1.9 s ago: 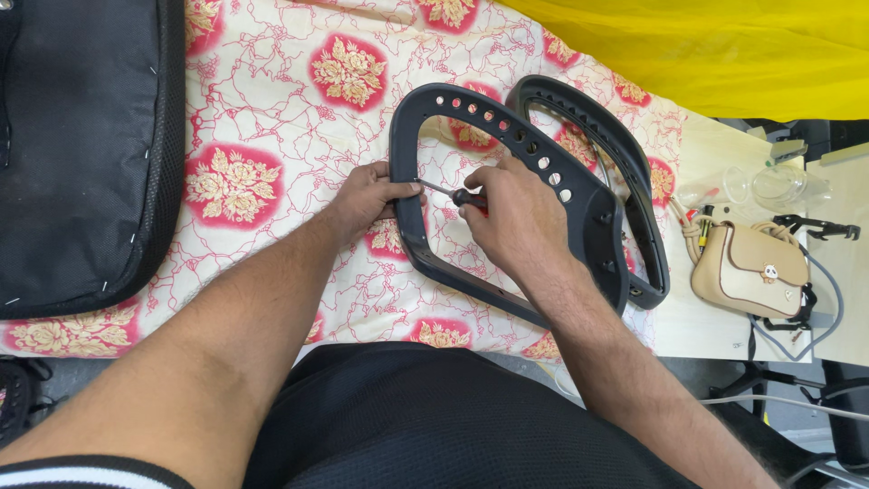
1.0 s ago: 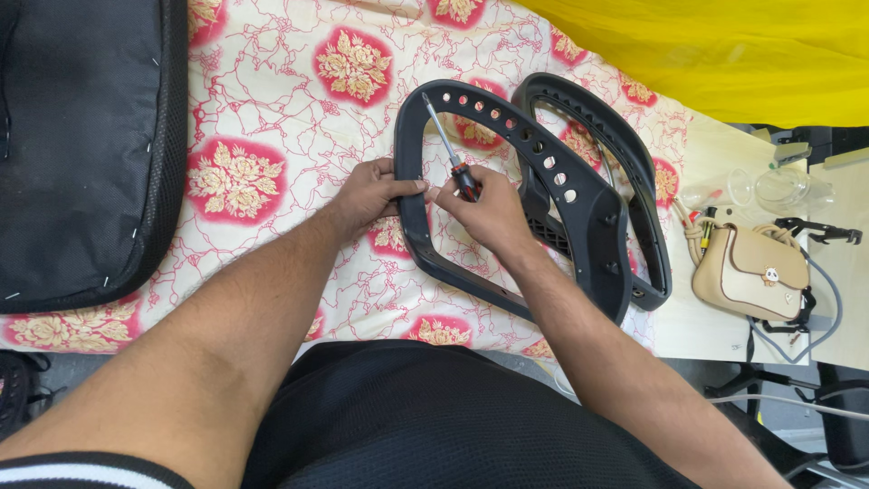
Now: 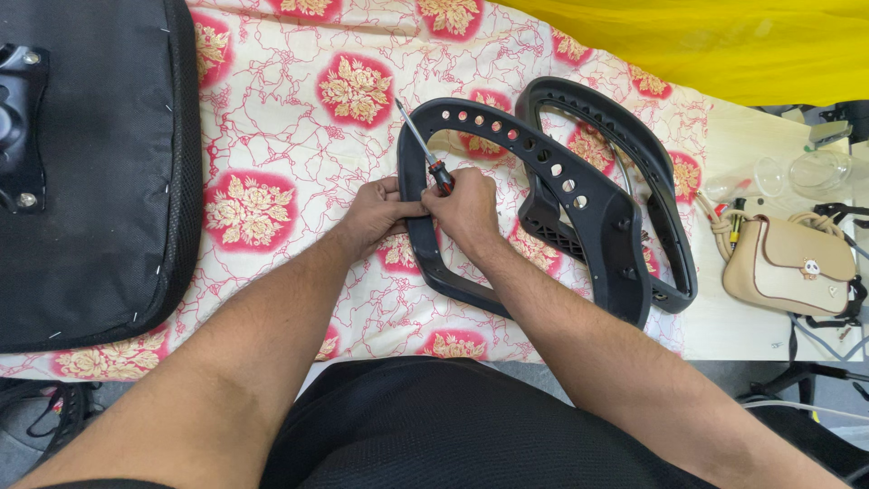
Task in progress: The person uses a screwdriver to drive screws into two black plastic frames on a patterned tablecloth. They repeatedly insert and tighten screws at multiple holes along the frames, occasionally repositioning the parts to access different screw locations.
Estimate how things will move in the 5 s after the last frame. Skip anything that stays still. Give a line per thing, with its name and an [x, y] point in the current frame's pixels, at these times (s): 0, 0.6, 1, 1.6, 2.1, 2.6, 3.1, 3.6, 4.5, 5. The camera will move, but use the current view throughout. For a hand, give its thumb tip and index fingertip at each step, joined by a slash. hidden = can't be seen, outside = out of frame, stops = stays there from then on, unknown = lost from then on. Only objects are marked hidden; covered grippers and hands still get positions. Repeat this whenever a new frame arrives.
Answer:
black plastic armrest frame with round holes: [568, 171] [570, 169] [568, 171] [581, 178] [582, 180] stops
screwdriver with red and black handle: [433, 162] [439, 168] [470, 202] [498, 221] [508, 216] [504, 216] [504, 211] [499, 211] [508, 223] [537, 234]
left hand: [425, 207]/[427, 192] [426, 204]/[427, 192] [427, 190]/[425, 191] [429, 191]/[427, 191] [429, 189]/[428, 191] [429, 188]/[428, 190] [428, 191]/[427, 191] [427, 193]/[425, 193] [427, 190]/[426, 193] [415, 157]/[424, 192]
right hand: [427, 194]/[439, 199] [431, 198]/[447, 200] [464, 222]/[480, 222] [492, 237]/[506, 235] [501, 235]/[513, 233] [497, 237]/[509, 239] [496, 228]/[507, 233] [492, 229]/[504, 237] [498, 238]/[503, 239] [528, 247]/[536, 245]

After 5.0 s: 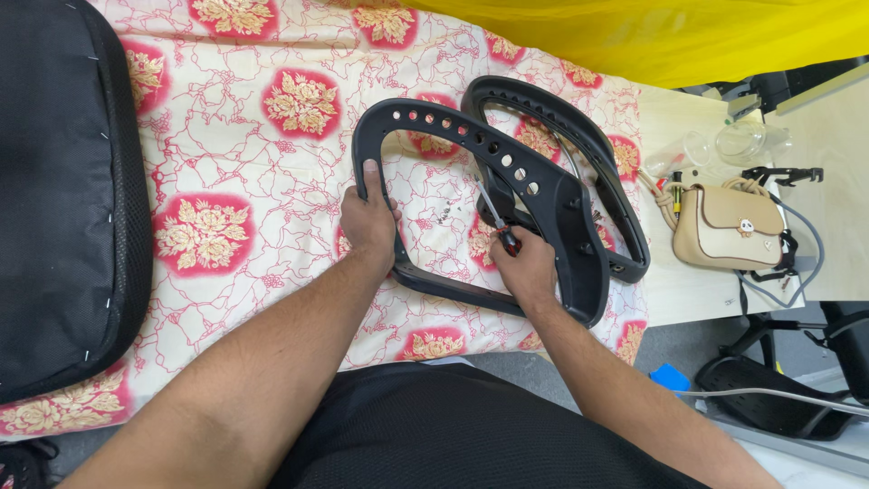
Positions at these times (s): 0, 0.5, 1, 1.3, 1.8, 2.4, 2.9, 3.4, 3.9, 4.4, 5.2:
black plastic armrest frame with round holes: [532, 174] [519, 168] [507, 155] [502, 175] [499, 175] [506, 161] [520, 166] [523, 164] [521, 164] [523, 158] [530, 167]
screwdriver with red and black handle: [500, 225] [549, 183] [529, 154] [542, 165] [536, 162] [543, 166] [555, 180] [557, 179] [554, 178] [552, 178] [525, 234]
left hand: [371, 162]/[385, 196] [362, 155]/[373, 191] [337, 122]/[352, 160] [333, 117]/[343, 159] [329, 106]/[336, 152] [358, 78]/[355, 124] [353, 76]/[381, 105] [351, 115]/[374, 137] [357, 116]/[370, 144] [362, 113]/[372, 131] [387, 22]/[400, 68]
right hand: [493, 239]/[500, 237] [536, 190]/[554, 176] [518, 177]/[554, 149] [517, 207]/[558, 171] [508, 192]/[525, 190] [505, 186]/[522, 203] [520, 186]/[527, 208] [521, 183]/[526, 203] [520, 180]/[522, 204] [521, 175]/[522, 200] [513, 195]/[497, 225]

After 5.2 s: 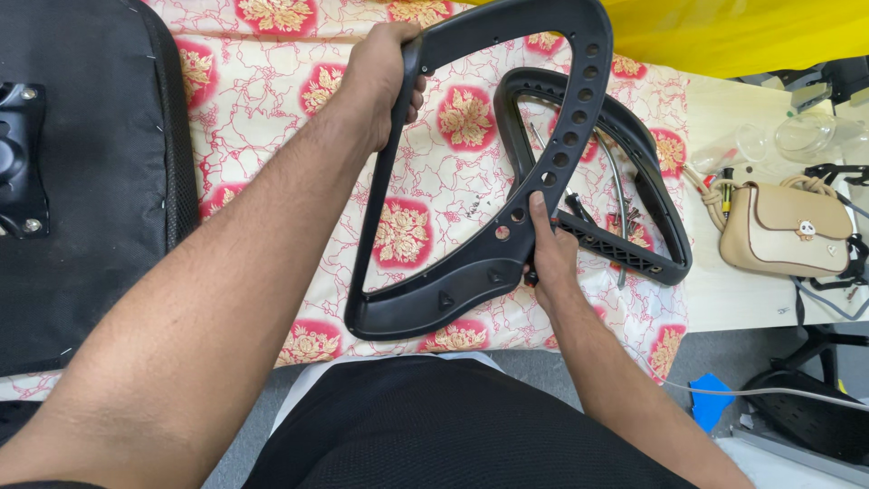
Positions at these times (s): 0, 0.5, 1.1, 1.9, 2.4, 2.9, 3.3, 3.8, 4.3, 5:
black plastic armrest frame with round holes: [554, 168] [541, 220] [534, 243] [526, 253] [522, 259] [507, 267] stops
screwdriver with red and black handle: [547, 238] [550, 242] [551, 258] [544, 267] [579, 262] [547, 187] [508, 226] [501, 204] [502, 197] [525, 177]
left hand: [411, 19]/[423, 66] [440, 48]/[445, 87] [507, 108]/[482, 120] [513, 114]/[474, 131] [514, 106]/[468, 139] [504, 87]/[460, 126] [490, 78]/[462, 123] [489, 77]/[469, 121] [491, 75]/[471, 125] [492, 83]/[471, 126]
right hand: [536, 197]/[518, 227] [550, 193]/[537, 210] [546, 216]/[531, 246] [542, 224]/[526, 256] [606, 254]/[568, 257] [559, 198]/[531, 181] [516, 213]/[500, 224] [511, 185]/[489, 199] [512, 175]/[484, 187] [529, 147]/[511, 165]

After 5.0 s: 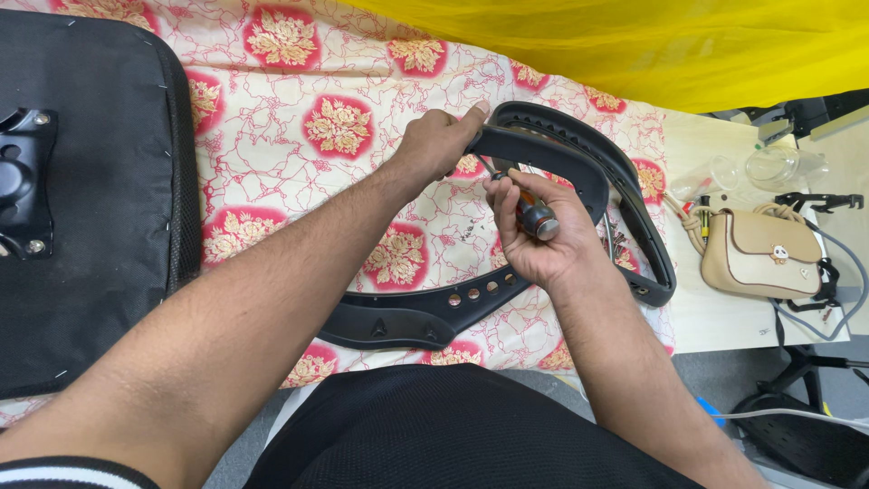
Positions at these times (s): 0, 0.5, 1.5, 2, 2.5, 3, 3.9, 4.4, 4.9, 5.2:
screwdriver with red and black handle: [516, 194] [509, 200] [515, 201] [516, 198] [519, 199] [502, 205] [495, 202] [484, 206] [497, 202] [496, 202]
right hand: [519, 167]/[503, 183] [501, 176]/[495, 191] [510, 172]/[473, 173] [509, 166]/[478, 171] [517, 172]/[485, 187] [508, 188]/[467, 177] [496, 175]/[477, 187] [491, 192]/[462, 182] [502, 186]/[458, 176] [495, 176]/[478, 186]

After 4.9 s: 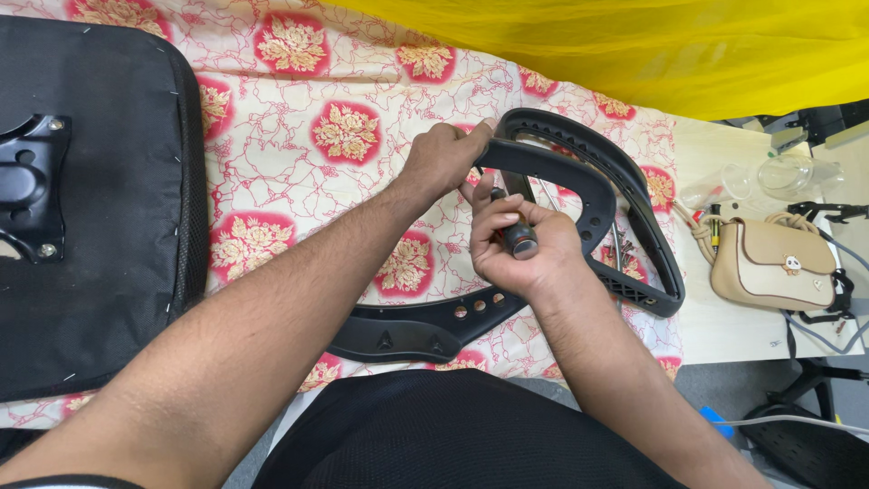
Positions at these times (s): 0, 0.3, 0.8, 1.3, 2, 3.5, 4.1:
screwdriver with red and black handle: [505, 212] [504, 212] [488, 218] [493, 214] [490, 216] [492, 216] [488, 221]
right hand: [511, 196]/[467, 186] [504, 187]/[487, 196] [498, 206]/[472, 205] [496, 202]/[465, 192] [502, 199]/[478, 203] [500, 180]/[472, 192] [480, 187]/[468, 193]

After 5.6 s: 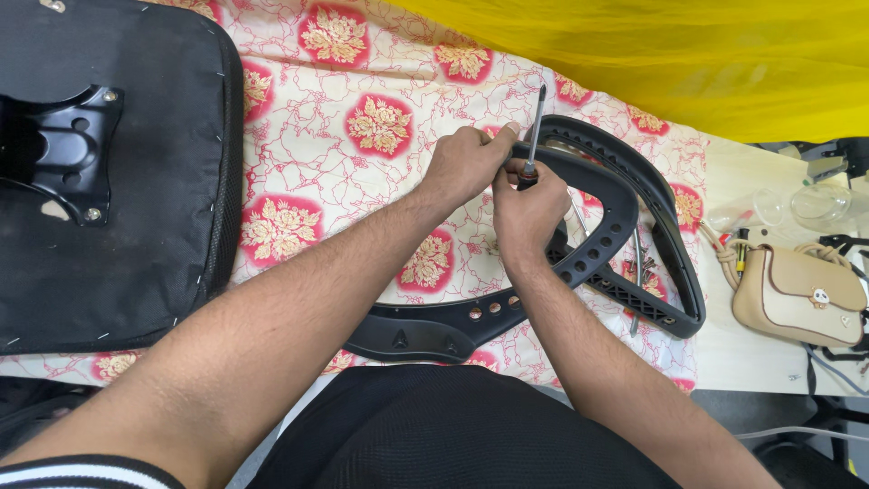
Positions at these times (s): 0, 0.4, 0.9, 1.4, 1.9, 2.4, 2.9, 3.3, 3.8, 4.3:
black plastic armrest frame with round holes: [520, 296] [520, 294] [523, 300] [525, 297] [522, 291] [520, 292] [519, 289] [537, 280] [539, 266] [560, 222]
screwdriver with red and black handle: [530, 163] [522, 163] [519, 163] [529, 169] [544, 232] [509, 240] [519, 233] [613, 250] [565, 284] [576, 282]
left hand: [512, 130]/[492, 169] [511, 129]/[494, 170] [509, 138]/[496, 167] [514, 133]/[493, 167] [519, 130]/[488, 163] [525, 144]/[485, 164] [526, 159]/[487, 160] [520, 148]/[483, 158] [513, 132]/[480, 155] [452, 68]/[448, 111]
right hand: [500, 168]/[504, 168] [497, 169]/[502, 169] [500, 176]/[509, 167] [504, 177]/[510, 183] [517, 233]/[521, 235] [504, 256]/[516, 247] [510, 238]/[517, 229] [595, 237]/[600, 231] [542, 260]/[539, 281] [558, 258]/[546, 276]

